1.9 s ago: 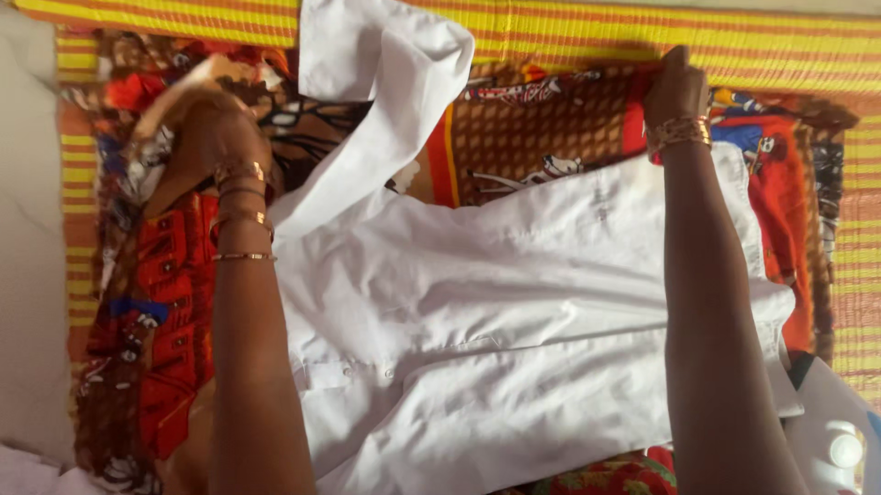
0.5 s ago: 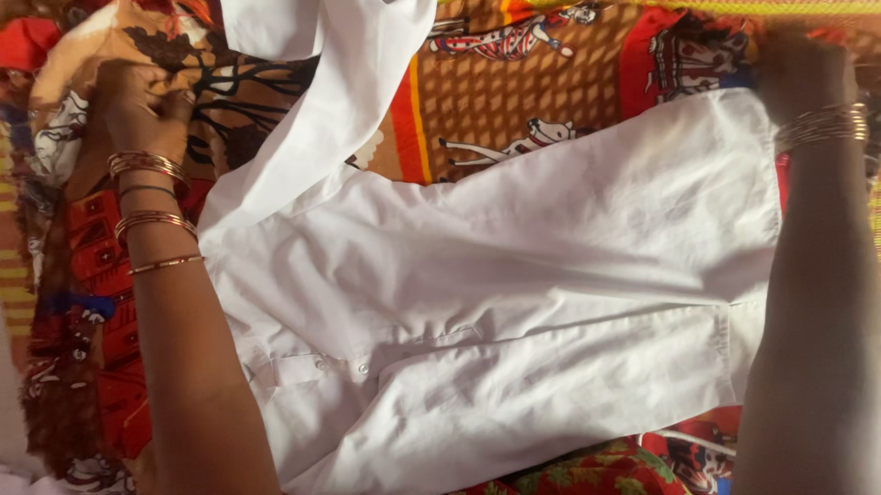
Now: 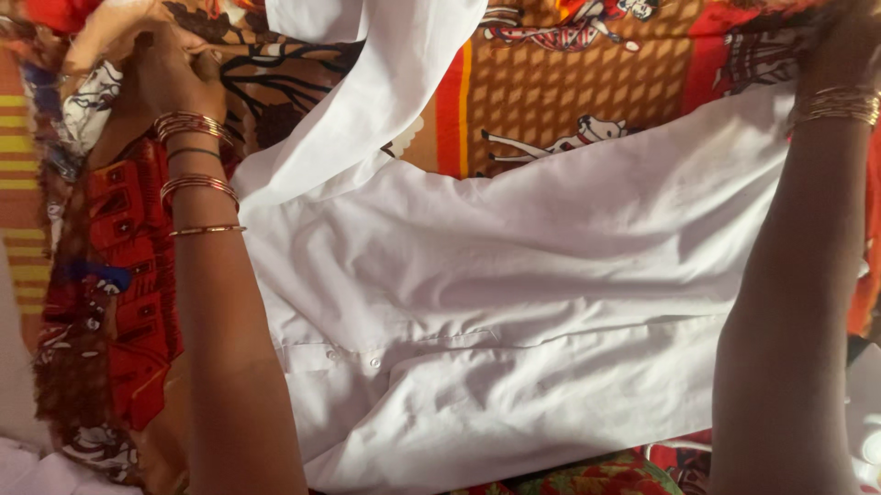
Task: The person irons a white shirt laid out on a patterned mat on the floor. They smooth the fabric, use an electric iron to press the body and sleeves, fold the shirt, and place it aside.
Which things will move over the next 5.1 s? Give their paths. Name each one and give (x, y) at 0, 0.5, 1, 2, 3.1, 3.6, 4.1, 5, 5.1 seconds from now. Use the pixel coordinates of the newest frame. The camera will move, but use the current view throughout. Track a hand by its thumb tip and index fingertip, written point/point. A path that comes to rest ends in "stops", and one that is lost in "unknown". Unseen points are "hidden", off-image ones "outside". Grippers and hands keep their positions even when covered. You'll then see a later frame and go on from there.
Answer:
white long-sleeved shirt: (496, 296) (485, 298) (489, 284) (486, 256) (518, 246) (496, 269) (512, 289) (497, 298) (504, 315)
white and blue electric iron: (867, 412) (867, 412) (867, 412) (867, 412) (789, 431) (727, 400) (447, 357) (325, 254) (328, 277)
red and brown patterned blanket: (461, 241) (460, 323) stops
left hand: (208, 58)/(194, 53) (304, 229)/(264, 203) (277, 215)/(260, 206) (263, 264)/(243, 266) (334, 345)/(322, 333) (338, 336)/(321, 320) (309, 312)/(291, 294) (296, 272)/(258, 248) (279, 256)/(252, 239)
right hand: (826, 44)/(833, 20) (705, 176)/(697, 141) (720, 97)/(746, 81) (719, 283)/(761, 263) (788, 399)/(826, 392) (737, 371)/(761, 349) (480, 316)/(469, 291) (351, 223)/(330, 186) (357, 243)/(333, 209)

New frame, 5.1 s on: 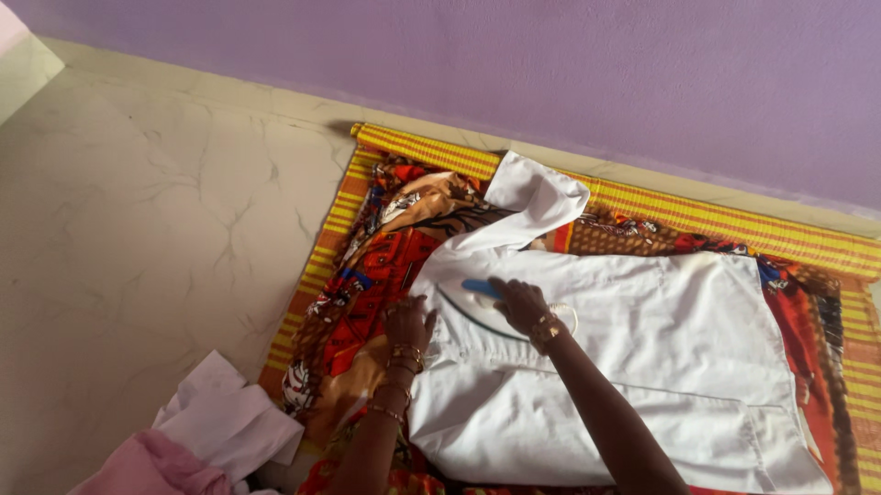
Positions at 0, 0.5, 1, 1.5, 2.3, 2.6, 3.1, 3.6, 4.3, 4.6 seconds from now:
white and blue electric iron: (485, 305) (481, 294) (503, 301) (551, 320) (601, 307) (617, 304) (657, 312) (690, 326) (736, 336) (749, 326)
left hand: (436, 312)/(424, 298) (431, 263)/(438, 245) (467, 296)/(453, 272) (473, 306)/(450, 278) (473, 306)/(447, 278) stops
right hand: (496, 306)/(491, 278) (490, 303)/(493, 274) (515, 307)/(516, 279) (561, 320)/(563, 293) (612, 312)/(622, 287) (625, 306)/(639, 284) (665, 316)/(683, 296) (697, 331)/(720, 312) (743, 340)/(772, 325) (754, 329)/(782, 318)

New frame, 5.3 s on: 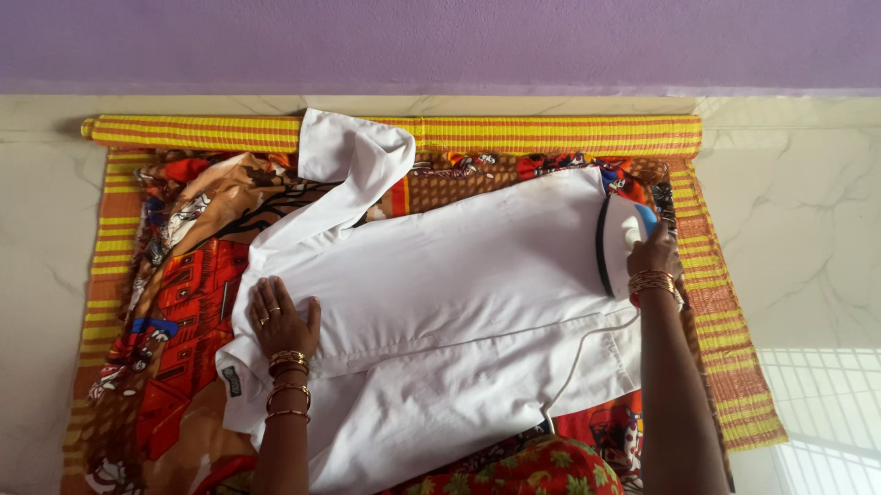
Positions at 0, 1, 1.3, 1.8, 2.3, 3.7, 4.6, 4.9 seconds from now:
white and blue electric iron: (628, 242) (390, 320) (468, 309) (576, 286) (652, 291) (703, 330) (731, 394) (731, 394)
left hand: (313, 300)/(273, 278) (286, 299)/(279, 280) (289, 298)/(281, 281) (292, 300)/(281, 282) (295, 299)/(284, 280) (385, 318)/(361, 291) (335, 300)/(308, 276) (297, 262)/(243, 234)
right hand: (636, 244)/(662, 226) (417, 310)/(397, 297) (499, 300)/(479, 287) (596, 275)/(584, 267) (679, 280)/(671, 269) (674, 335)/(693, 324) (666, 322)/(689, 296) (548, 222)/(531, 195)

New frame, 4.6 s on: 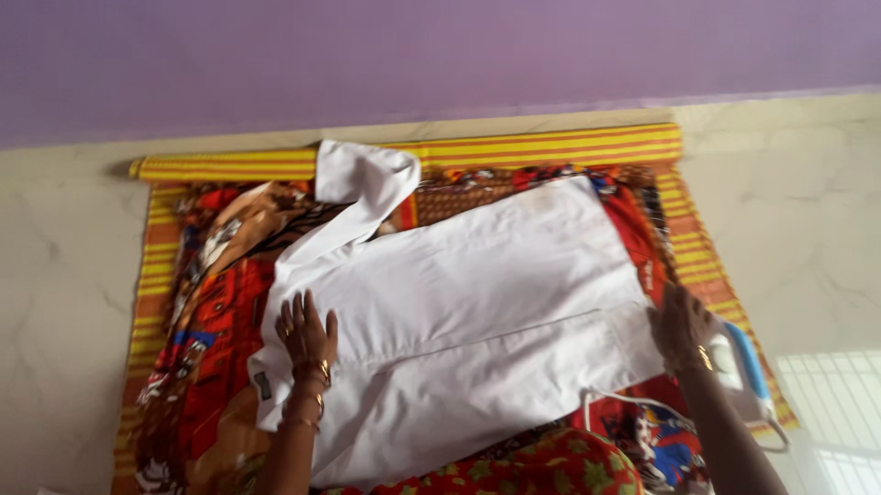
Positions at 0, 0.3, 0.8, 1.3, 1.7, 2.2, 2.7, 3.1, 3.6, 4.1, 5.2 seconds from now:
white long-sleeved shirt: (461, 327) (461, 327) (435, 348) (446, 359) (449, 364) (446, 368) (444, 367) (447, 361) (447, 361) (453, 363) (453, 357)
white and blue electric iron: (734, 368) (734, 368) (734, 368) (734, 368) (734, 368) (734, 368) (734, 368) (734, 368) (734, 368) (734, 368) (708, 376)
left hand: (333, 314)/(307, 293) (297, 282)/(249, 260) (268, 279)/(255, 277) (280, 358)/(273, 351) (290, 363)/(289, 360) (268, 355)/(273, 357) (267, 354)/(272, 355) (267, 357)/(271, 358) (272, 353)/(276, 354) (263, 351)/(270, 352) (343, 345)/(342, 326)
right hand: (647, 312)/(666, 286) (526, 228)/(508, 205) (561, 209)/(557, 206) (589, 289)/(584, 282) (611, 268)/(619, 267) (608, 277)/(621, 280) (614, 291)/(626, 296) (619, 285)/(619, 286) (609, 267)/(620, 266) (624, 275)/(632, 265) (709, 348)/(737, 340)

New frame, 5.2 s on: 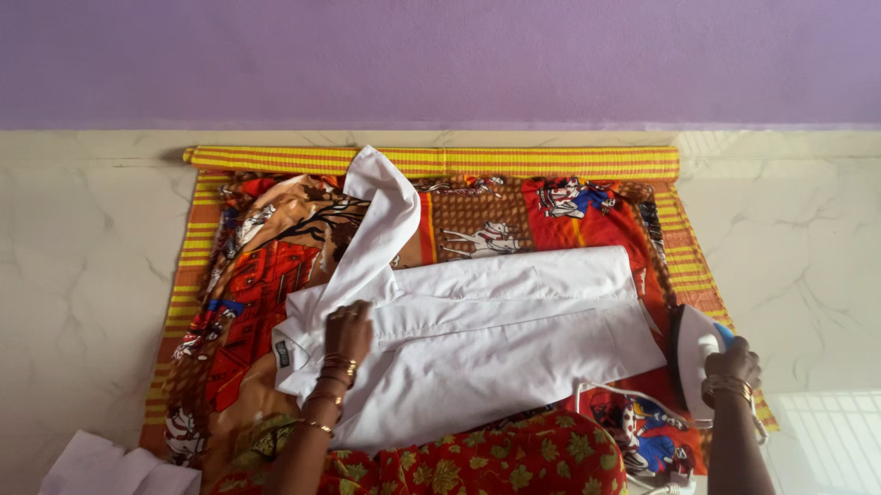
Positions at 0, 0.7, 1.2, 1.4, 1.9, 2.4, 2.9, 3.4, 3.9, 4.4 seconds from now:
white and blue electric iron: (702, 357) (494, 279) (444, 276) (449, 280) (507, 262) (577, 259) (621, 265) (637, 274) (678, 307) (693, 313)
left hand: (367, 320)/(367, 302) (407, 311)/(411, 299) (399, 303)/(400, 288) (399, 292)/(400, 271) (400, 292)/(398, 270) (399, 290)/(397, 270) (400, 289)/(398, 270) (399, 290)/(398, 269) (402, 300)/(397, 277) (380, 362)/(378, 340)
right hand: (704, 339)/(730, 333) (508, 278)/(495, 258) (456, 272)/(439, 257) (454, 275)/(441, 261) (519, 256)/(506, 242) (583, 255)/(579, 241) (636, 259)/(632, 242) (655, 272)/(660, 255) (681, 319)/(695, 289) (597, 419)/(597, 395)

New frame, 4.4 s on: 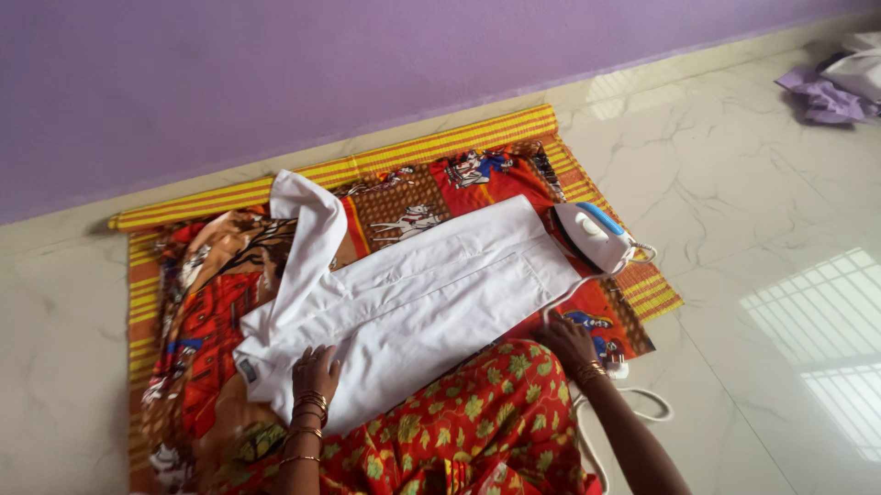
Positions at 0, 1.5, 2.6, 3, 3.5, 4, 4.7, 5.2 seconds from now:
white long-sleeved shirt: (406, 305) (401, 300) (410, 310) (418, 314) (388, 312) (397, 316) (416, 311) (414, 315)
left hand: (337, 359)/(332, 341) (283, 337)/(280, 330) (288, 363)/(286, 358) (286, 354)/(268, 341) (323, 335)/(305, 324) (351, 301)/(339, 299) (285, 336)/(286, 331) (294, 298)/(289, 304)
right hand: (542, 349)/(536, 330) (299, 220)/(299, 204) (455, 229)/(456, 228) (439, 218)/(454, 219) (371, 143)/(365, 146) (424, 158)/(416, 152) (483, 245)/(481, 246) (479, 234)/(482, 234)

